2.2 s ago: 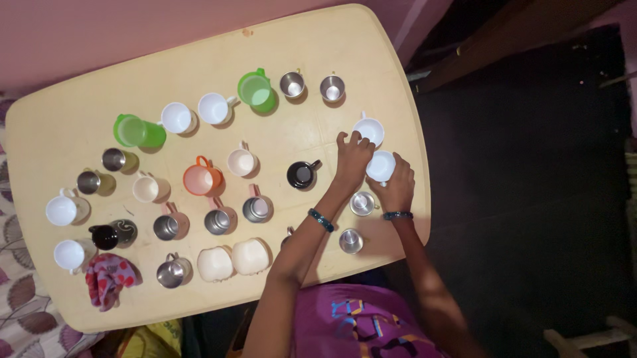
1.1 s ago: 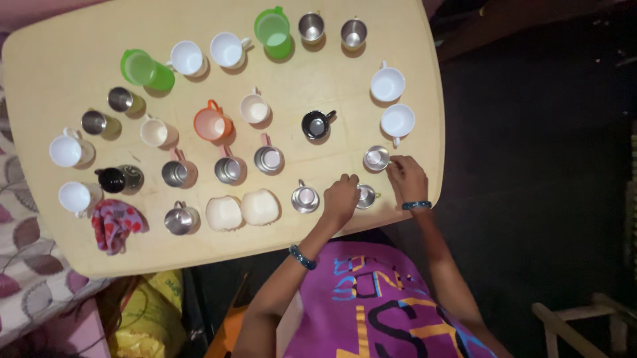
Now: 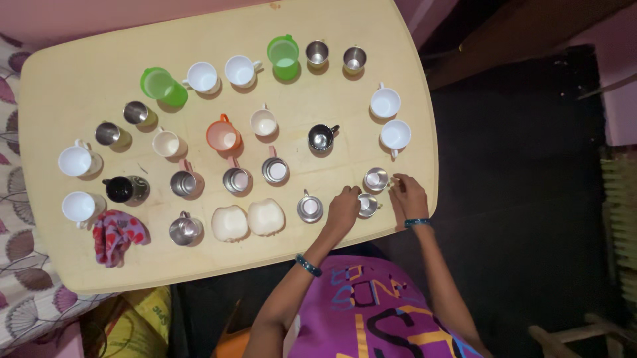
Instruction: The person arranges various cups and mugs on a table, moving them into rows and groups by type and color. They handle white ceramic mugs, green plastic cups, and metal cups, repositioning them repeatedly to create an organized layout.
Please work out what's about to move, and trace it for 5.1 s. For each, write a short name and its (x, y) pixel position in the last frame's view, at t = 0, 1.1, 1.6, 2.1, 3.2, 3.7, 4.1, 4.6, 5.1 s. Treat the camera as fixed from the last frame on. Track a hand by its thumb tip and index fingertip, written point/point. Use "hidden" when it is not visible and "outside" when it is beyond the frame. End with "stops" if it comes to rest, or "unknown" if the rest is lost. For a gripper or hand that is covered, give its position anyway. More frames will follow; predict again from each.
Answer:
left hand: (358, 201)/(358, 193) (319, 222)/(314, 210) (266, 235)/(267, 226) (200, 233)/(202, 223) (115, 206)/(105, 201) (134, 155)/(124, 151) (144, 153)/(144, 147) stops
right hand: (392, 186)/(396, 175) (383, 212)/(385, 198) (317, 179)/(321, 169) (315, 156)/(319, 151) (298, 163)/(303, 156) (261, 125)/(269, 114) (263, 127)/(265, 115) (279, 127)/(280, 114) (276, 128)/(279, 115)

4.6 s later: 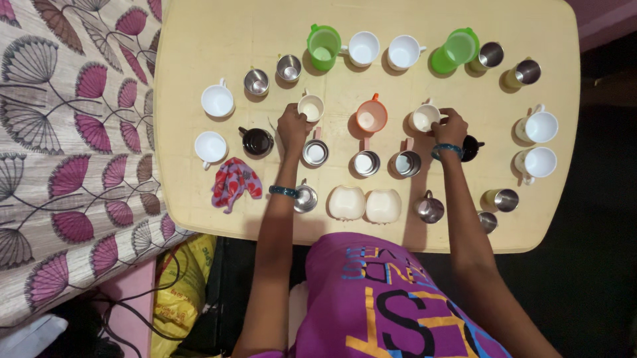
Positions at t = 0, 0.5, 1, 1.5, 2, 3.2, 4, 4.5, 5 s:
left hand: (303, 114)/(302, 107) (305, 115)/(302, 112) (302, 114)/(296, 107) (305, 155)/(299, 152) (298, 157)/(295, 153) (367, 220)/(368, 189) (351, 235)/(348, 191) (313, 219)/(311, 201) (312, 222)/(306, 205)
right hand: (435, 124)/(440, 112) (436, 125)/(442, 113) (437, 124)/(441, 111) (369, 186)/(366, 176) (375, 179)/(374, 169) (387, 210)/(396, 187) (377, 233)/(393, 196) (421, 223)/(426, 199) (421, 231)/(430, 202)

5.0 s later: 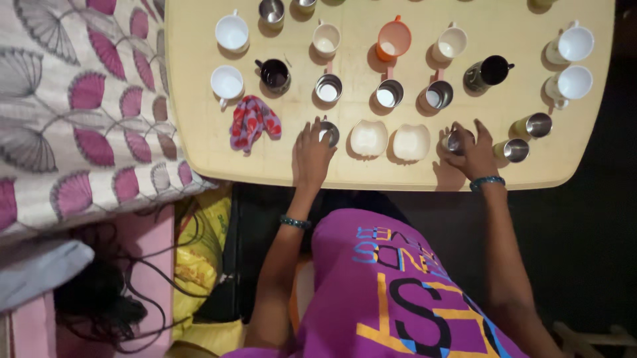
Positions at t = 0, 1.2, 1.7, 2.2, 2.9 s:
pink cloth with red dots: (254, 122) (274, 168) (352, 182) (441, 198) (555, 174)
left hand: (334, 149)/(328, 130) (263, 173)/(265, 164) (354, 200)/(348, 190) (446, 195)/(439, 203) (579, 158)/(578, 149)
right hand: (446, 158)/(457, 124) (311, 202)/(324, 160) (346, 189)/(355, 174) (452, 189)/(452, 190) (581, 180)/(614, 149)

